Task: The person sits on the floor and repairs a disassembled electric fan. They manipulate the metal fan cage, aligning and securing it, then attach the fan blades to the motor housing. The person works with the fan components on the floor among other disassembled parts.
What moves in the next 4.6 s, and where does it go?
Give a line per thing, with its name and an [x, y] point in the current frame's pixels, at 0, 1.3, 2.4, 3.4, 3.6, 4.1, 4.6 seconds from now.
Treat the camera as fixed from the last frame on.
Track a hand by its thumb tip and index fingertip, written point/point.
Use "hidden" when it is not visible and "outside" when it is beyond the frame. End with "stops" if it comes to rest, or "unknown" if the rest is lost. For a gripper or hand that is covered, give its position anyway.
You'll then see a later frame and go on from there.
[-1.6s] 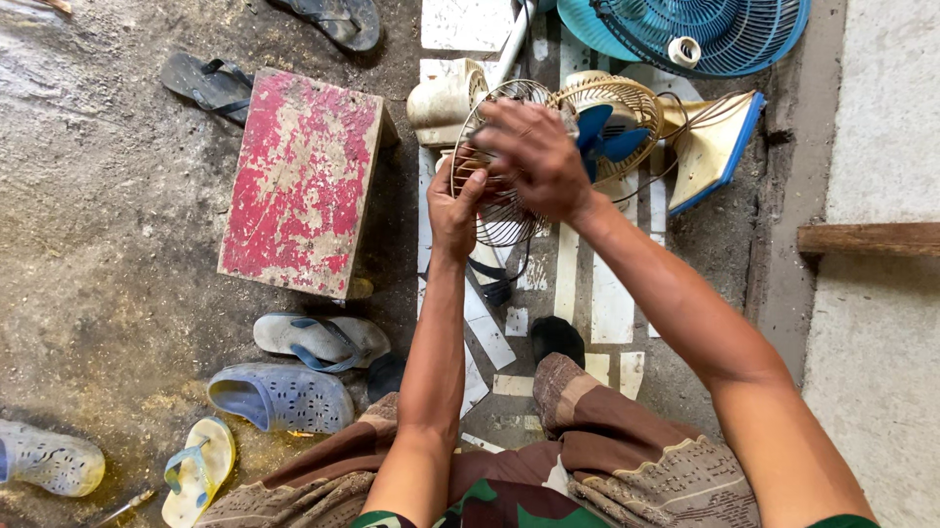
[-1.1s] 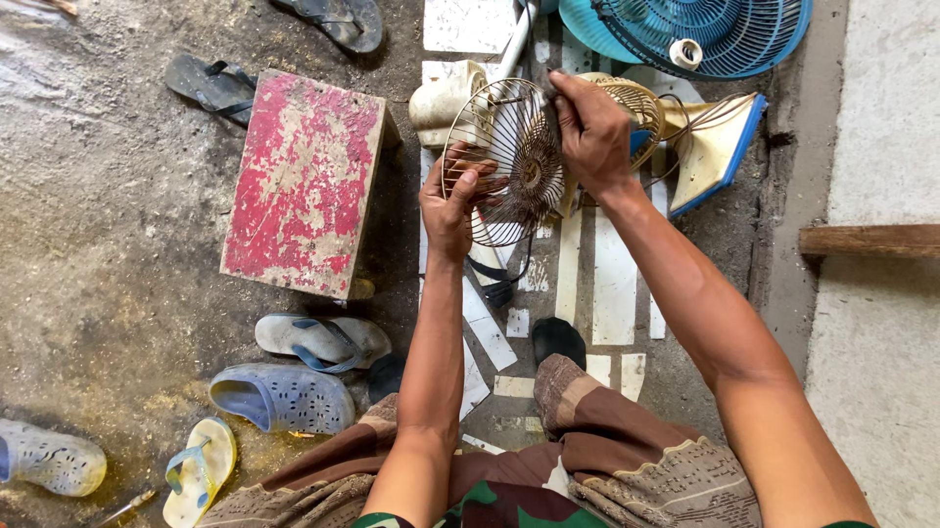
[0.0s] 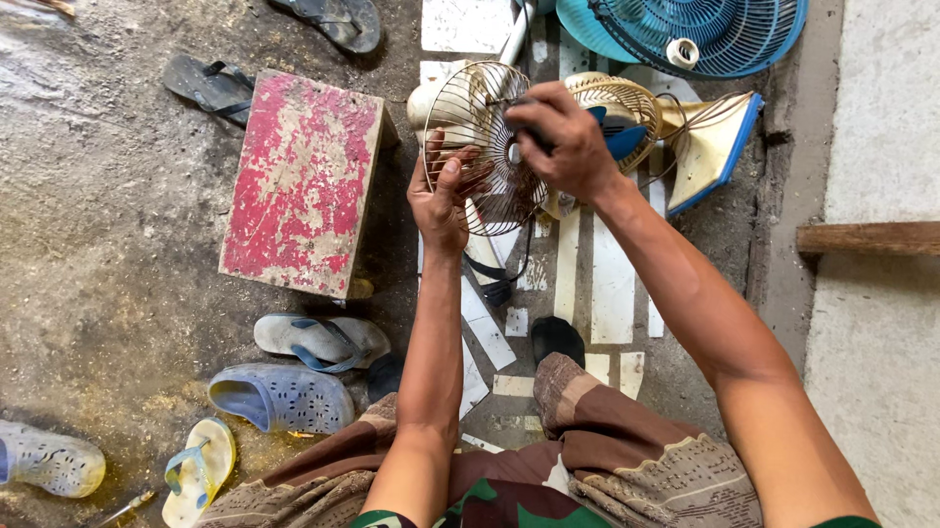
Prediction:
round wire fan guard: [488, 148] [475, 141] [469, 139] [450, 138] [452, 138] [476, 128] [543, 122]
gray-brown cleaning rag: [535, 161] [522, 155] [529, 175] [534, 197] [534, 190] [537, 219] [592, 185]
left hand: [453, 164]/[443, 133] [443, 161]/[431, 130] [434, 160]/[417, 132] [408, 164]/[392, 142] [411, 162]/[394, 143] [460, 165]/[450, 141] [567, 188]/[570, 164]
right hand: [522, 132]/[518, 124] [511, 142]/[506, 133] [522, 157]/[516, 146] [530, 179]/[521, 176] [526, 166]/[516, 155] [542, 206]/[535, 207] [626, 124]/[599, 142]

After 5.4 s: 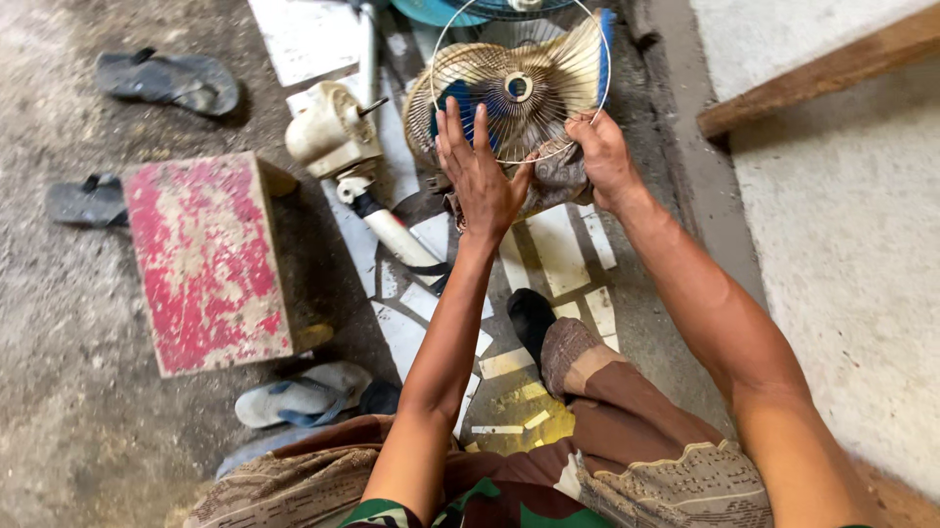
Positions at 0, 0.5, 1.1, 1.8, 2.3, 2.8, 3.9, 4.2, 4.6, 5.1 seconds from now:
round wire fan guard: [520, 81] [638, 73] [670, 80] [651, 74] stops
gray-brown cleaning rag: [555, 179] [602, 175] [611, 159] [536, 175] [518, 182] [505, 189] stops
left hand: [531, 159]/[479, 106] [610, 143]/[578, 79] [611, 150]/[610, 92] [459, 120]/[441, 91] [423, 144]/[428, 119] [440, 173]/[428, 150] [451, 173]/[443, 145] [456, 162]/[450, 137] [462, 140]/[454, 118] [460, 144]/[458, 131]
right hand: [572, 125]/[570, 123] [647, 135]/[636, 131] [656, 127]/[622, 119] [557, 110]/[556, 119] [504, 118]/[520, 90] [492, 110]/[498, 99] [499, 109]/[489, 92] [473, 123]/[465, 109] [475, 132]/[468, 118] [480, 116]/[473, 99]

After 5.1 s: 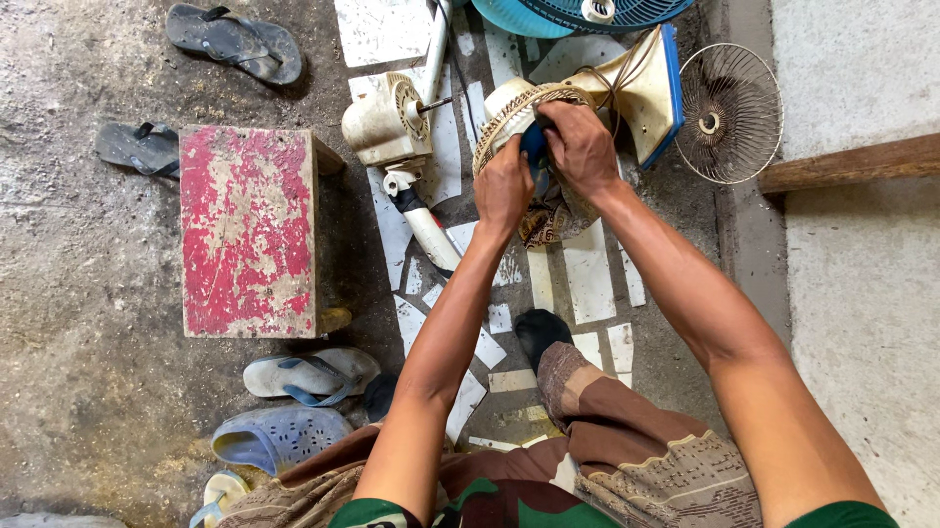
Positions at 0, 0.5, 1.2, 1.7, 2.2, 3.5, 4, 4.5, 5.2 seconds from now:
gray-brown cleaning rag: [555, 208] [546, 215] [546, 213] [545, 219] [542, 219] [548, 215] [540, 225] stops
left hand: [520, 152]/[520, 139] [521, 151]/[519, 144] [516, 152]/[515, 148] [513, 159]/[516, 146] [511, 157]/[512, 157] [509, 162]/[497, 151] [509, 169]/[506, 173] [512, 160]/[510, 157] [518, 159]/[509, 166]
right hand: [547, 129]/[544, 111] [533, 149]/[536, 136] [545, 134]/[546, 120] [525, 153]/[523, 133] [528, 157]/[519, 127] [532, 145]/[514, 134] [526, 175]/[526, 165] [532, 178]/[537, 170] [526, 164]/[534, 170]

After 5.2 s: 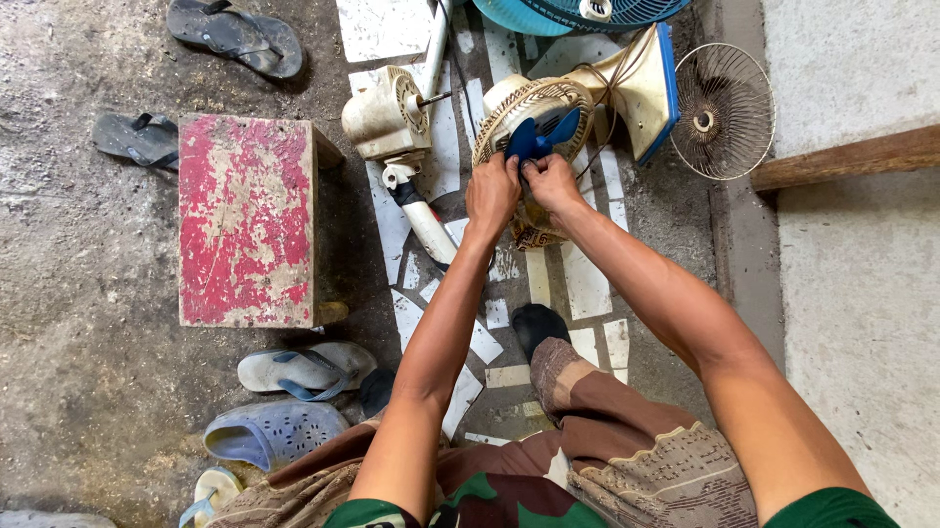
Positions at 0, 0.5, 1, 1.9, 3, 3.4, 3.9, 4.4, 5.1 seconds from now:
gray-brown cleaning rag: [535, 221] [532, 221] [540, 217] [550, 198] [546, 209] [546, 211] [544, 214] [549, 203] [548, 205]
left hand: [514, 156]/[506, 164] [505, 166]/[508, 137] [503, 168]/[500, 162] [511, 159]/[517, 120] [515, 151]/[509, 139] [513, 161]/[507, 139] [506, 156]/[512, 138] [508, 162]/[507, 142] [510, 161]/[506, 161]
right hand: [522, 162]/[530, 168] [530, 152]/[533, 127] [515, 160]/[512, 151] [555, 114]/[565, 112] [519, 130]/[516, 119] [536, 128]/[535, 121] [527, 134]/[519, 127] [537, 136]/[528, 124] [524, 127]/[520, 121]

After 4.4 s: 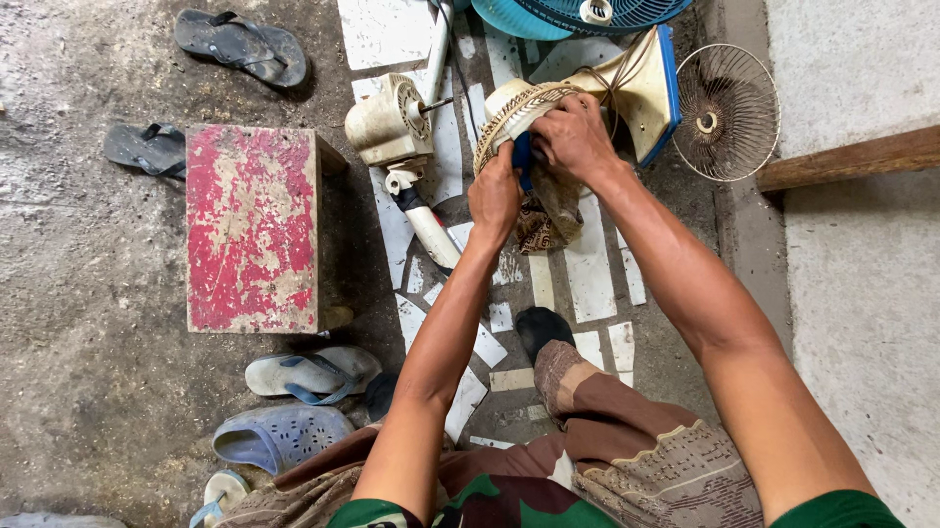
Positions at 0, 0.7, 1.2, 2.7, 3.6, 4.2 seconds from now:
left hand: [509, 165]/[508, 145] [511, 164]/[507, 164] [515, 169]/[505, 165] [518, 169]/[507, 173] [517, 153]/[503, 143] [511, 153]/[501, 148]
right hand: [538, 138]/[529, 126] [525, 129]/[521, 124] [527, 141]/[518, 132] [524, 139]/[510, 141] [527, 127]/[515, 129] [524, 133]/[515, 125]

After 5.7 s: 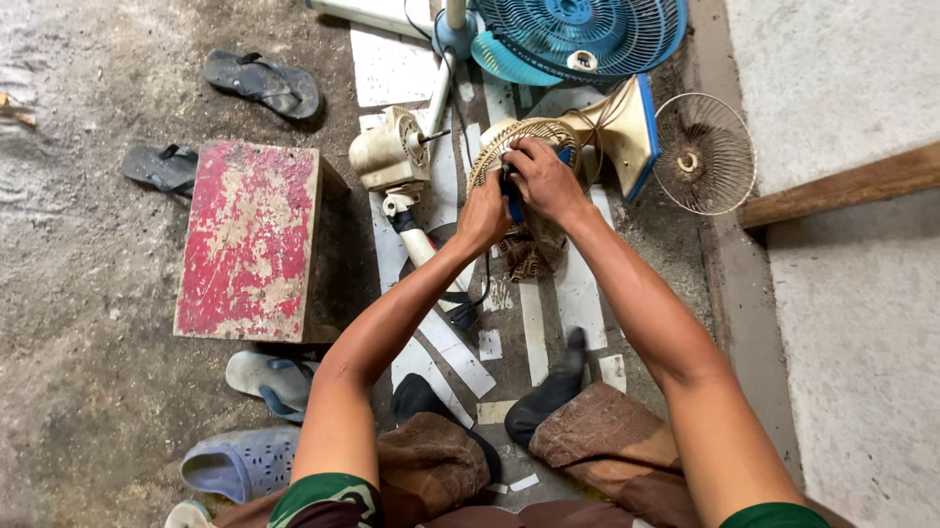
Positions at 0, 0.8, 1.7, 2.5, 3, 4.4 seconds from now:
cream desk fan with blue blades: [561, 150] [559, 146] [559, 162] [565, 168] stops
left hand: [502, 192]/[497, 178] [499, 192]/[502, 174] [516, 196]/[516, 185] [517, 194]/[517, 188] [513, 190]/[512, 184] [522, 186]/[523, 181]
right hand: [511, 175]/[506, 156] [522, 169]/[516, 150] [531, 176]/[533, 165] [537, 178]/[535, 168] [536, 178]/[533, 165] [543, 174]/[540, 162]

